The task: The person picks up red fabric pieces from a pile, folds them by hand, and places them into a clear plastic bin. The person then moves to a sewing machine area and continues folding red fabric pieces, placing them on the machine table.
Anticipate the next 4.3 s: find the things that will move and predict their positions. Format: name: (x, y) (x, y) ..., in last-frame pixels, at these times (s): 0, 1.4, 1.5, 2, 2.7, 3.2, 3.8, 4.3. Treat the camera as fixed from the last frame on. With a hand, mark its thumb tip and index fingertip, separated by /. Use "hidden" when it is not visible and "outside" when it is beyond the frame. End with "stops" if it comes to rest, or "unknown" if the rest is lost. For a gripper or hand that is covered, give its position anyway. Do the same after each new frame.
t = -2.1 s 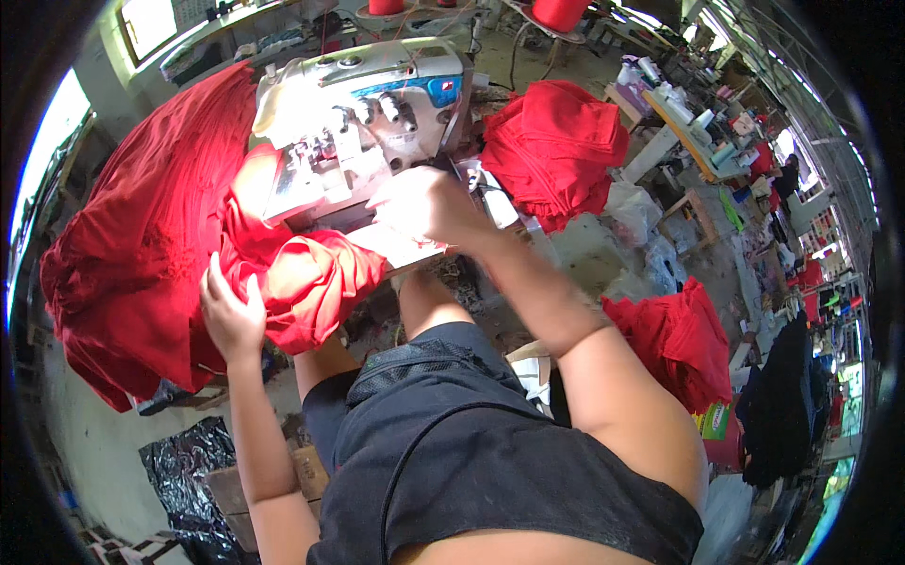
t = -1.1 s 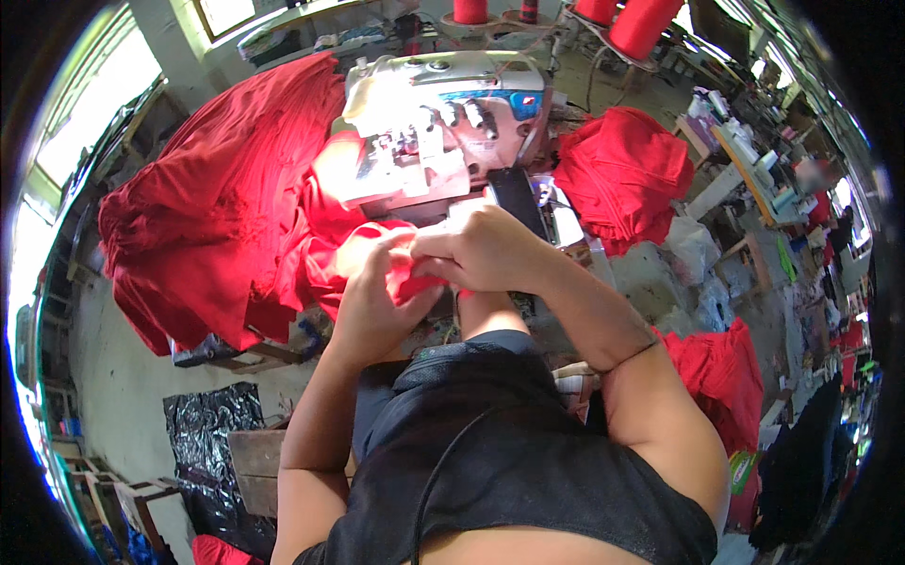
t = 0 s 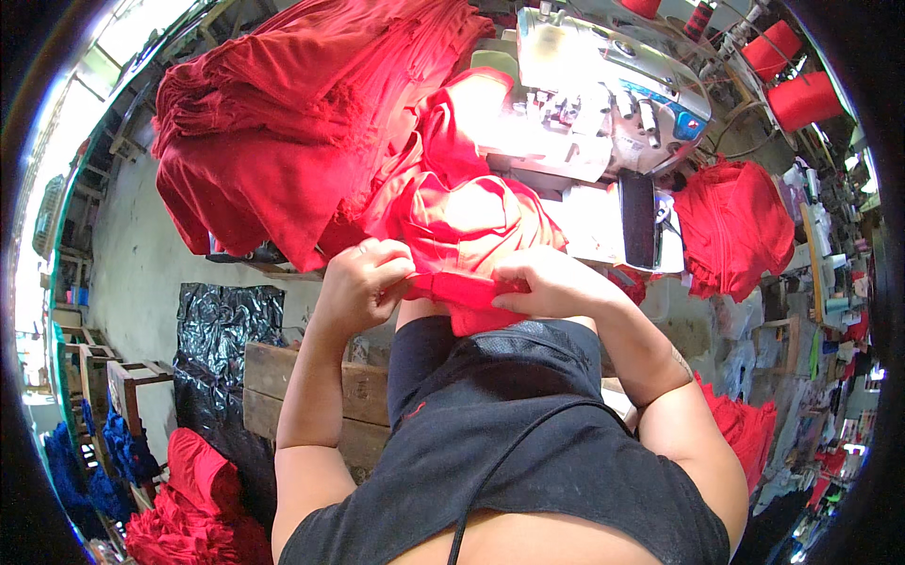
red fabric garment: (460, 212) (452, 210) (459, 214) (459, 228) (453, 226) (443, 258) (461, 261) (454, 203)
small red fabric strip: (455, 290) (463, 204) (472, 205) (454, 211) (449, 206) (399, 223) (424, 213) (467, 109)
left hand: (416, 275)/(411, 263) (445, 218)/(431, 210) (444, 216)/(431, 211) (445, 222)/(434, 212) (436, 203)/(430, 194) (421, 241)/(402, 227) (418, 231)/(403, 239) (460, 80)/(454, 73)
right hand: (499, 300)/(503, 282) (491, 235)/(503, 211) (504, 227)/(515, 215) (472, 216)/(478, 203) (464, 215)/(465, 208) (429, 231)/(418, 217) (447, 218)/(440, 202) (455, 129)/(461, 124)

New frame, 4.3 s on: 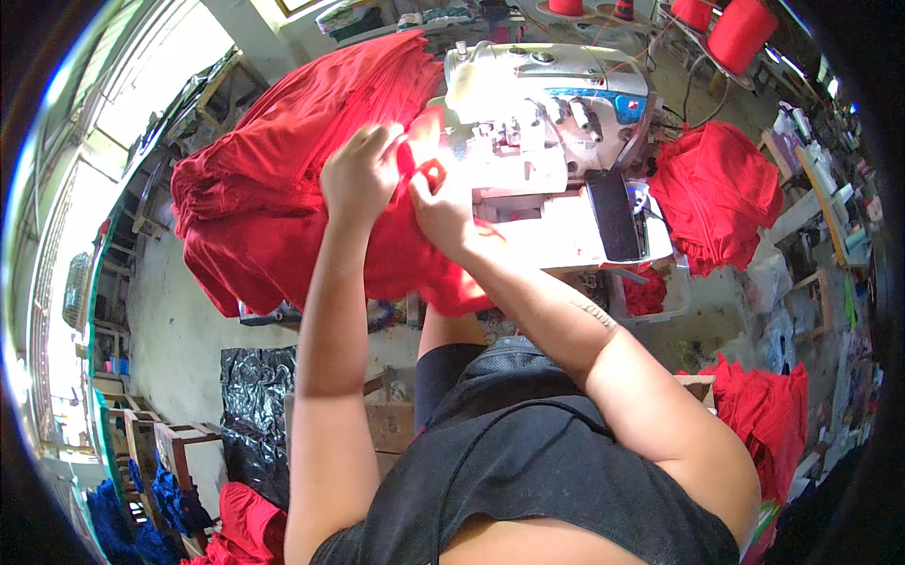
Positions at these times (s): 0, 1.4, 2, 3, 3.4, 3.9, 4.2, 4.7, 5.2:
red fabric garment: (417, 247) (442, 233) (431, 230) (437, 230) (444, 195) (425, 230) (429, 244) (433, 244) (434, 254)
left hand: (400, 140)/(393, 136) (463, 143)/(467, 124) (410, 188)/(415, 182) (412, 183)/(432, 174) (420, 232)/(418, 228) (454, 178)/(448, 174) (439, 205)/(443, 190) (456, 219)/(459, 207) (459, 232)/(462, 222)
right hand: (411, 182)/(416, 176) (484, 174)/(487, 177) (498, 182)/(501, 162) (462, 184)/(449, 190) (470, 137)/(468, 132) (424, 210)/(419, 208) (474, 187)/(479, 202) (486, 208)/(476, 188) (493, 223)/(475, 204)

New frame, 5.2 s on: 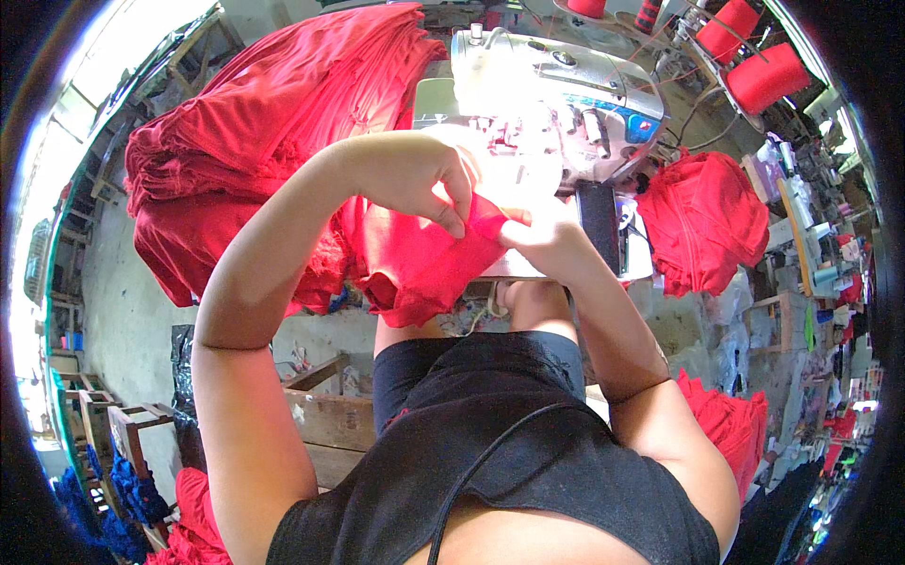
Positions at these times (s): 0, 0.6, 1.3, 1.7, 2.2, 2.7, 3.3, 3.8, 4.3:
red fabric garment: (420, 257) (423, 251) (434, 248) (422, 268) (388, 278) (380, 247) (400, 217) (412, 206) (396, 171)
left hand: (453, 237)/(455, 226) (439, 208)/(445, 191) (431, 205)/(418, 185) (473, 225)/(455, 206) (457, 238)/(449, 230) (498, 213)/(474, 207) (447, 151)/(402, 136) (455, 119)/(424, 122) (434, 274)/(421, 272)
right hand: (488, 230)/(469, 205) (491, 239)/(502, 219) (498, 231)/(517, 236) (489, 205)/(498, 188) (407, 253)/(407, 247) (395, 253)/(394, 247) (482, 162)/(481, 149) (438, 211)/(438, 198) (453, 272)/(454, 257)

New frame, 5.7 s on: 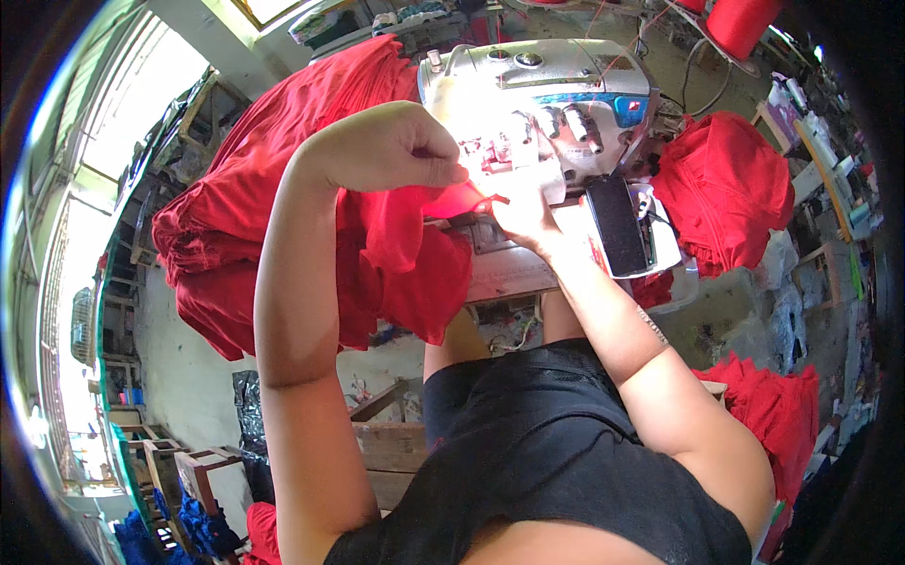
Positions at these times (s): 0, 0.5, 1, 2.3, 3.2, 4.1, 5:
red fabric garment: (410, 247) (411, 195) (425, 265) (433, 231) (410, 217) (416, 218) (423, 227)
left hand: (459, 185)/(415, 171) (482, 262)/(462, 258) (468, 197)/(461, 194) (413, 250)/(417, 244) (444, 311)/(443, 302) (445, 284)/(429, 276) (488, 302)/(482, 299)
right hand: (493, 205)/(469, 185) (494, 234)/(482, 217) (493, 203)/(485, 188) (512, 237)/(504, 226) (413, 293)/(422, 281) (472, 252)/(468, 241) (495, 269)/(484, 248)

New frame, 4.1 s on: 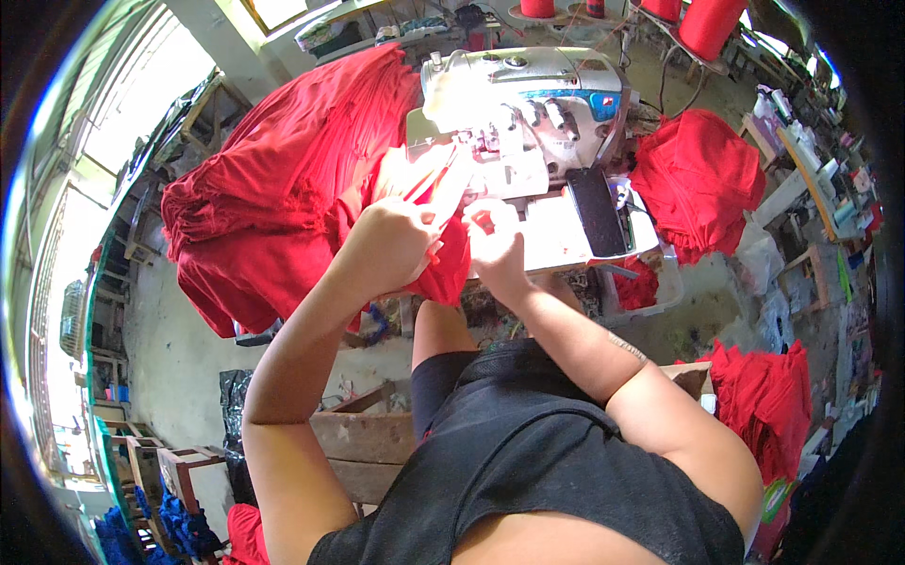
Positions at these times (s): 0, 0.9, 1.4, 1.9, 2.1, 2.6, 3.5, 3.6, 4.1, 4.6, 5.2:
red fabric garment: (413, 191) (416, 215) (397, 198) (430, 237) (430, 224) (440, 234) (443, 260) (448, 275) (420, 229) (408, 240) (412, 265)
left hand: (437, 251)/(422, 244) (476, 272)/(470, 269) (470, 185)/(464, 184) (451, 160)/(447, 158) (444, 191)/(447, 181) (449, 195)/(464, 179) (453, 202)/(448, 190) (469, 218)/(462, 200) (394, 134)/(409, 134) (397, 340)/(408, 344) (346, 401)/(359, 385)
right hand: (462, 227)/(458, 217) (483, 247)/(473, 225) (471, 231)/(478, 219) (463, 164)/(452, 152) (465, 170)/(456, 160) (483, 206)/(470, 192) (405, 293)/(400, 275) (402, 304)/(395, 286) (478, 232)/(474, 197) (277, 136)/(283, 136) (369, 75)/(360, 85)

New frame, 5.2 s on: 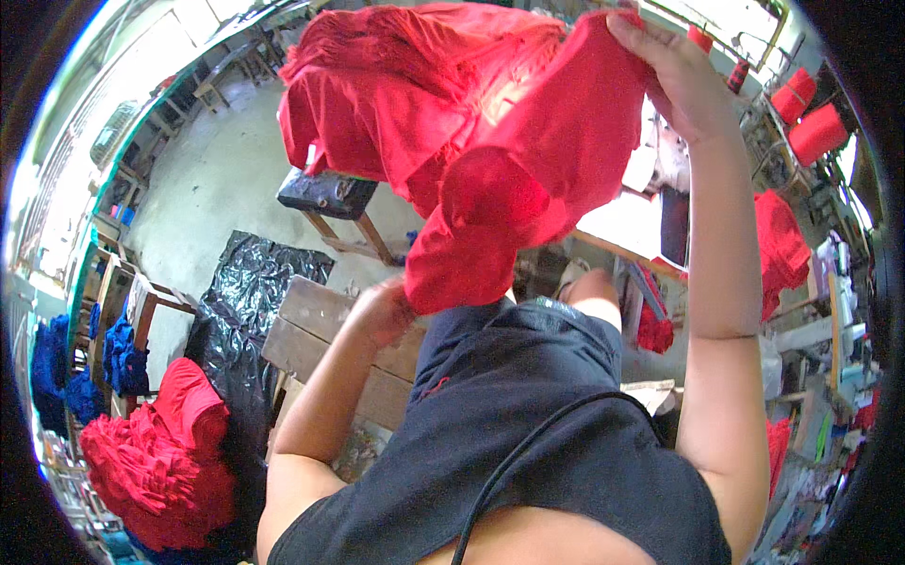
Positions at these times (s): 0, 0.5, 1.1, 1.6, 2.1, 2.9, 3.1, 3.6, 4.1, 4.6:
red fabric garment: (526, 177) (394, 164) (192, 272) (336, 347) (357, 337) stops
red fabric garment: hidden hidden hidden hidden hidden (469, 52) (464, 48) (462, 34) (481, 89) (489, 114)
left hand: (395, 265)/(412, 259) (57, 225)/(73, 191) (93, 376)/(91, 369) (347, 457)/(343, 453) (350, 416)/(343, 416) (457, 57)/(444, 52) (449, 56)/(439, 54) (450, 24)/(444, 30) (539, 130)/(528, 129) (457, 119)/(496, 90)
right hand: (626, 17)/(606, 19) (738, 75)/(706, 52) (245, 125)/(243, 130) (417, 287)/(426, 292) (425, 296)/(424, 286) (492, 281)/(484, 280) (473, 233)/(463, 232) (414, 57)/(432, 63) (505, 241)/(522, 243) (558, 158)/(559, 140)

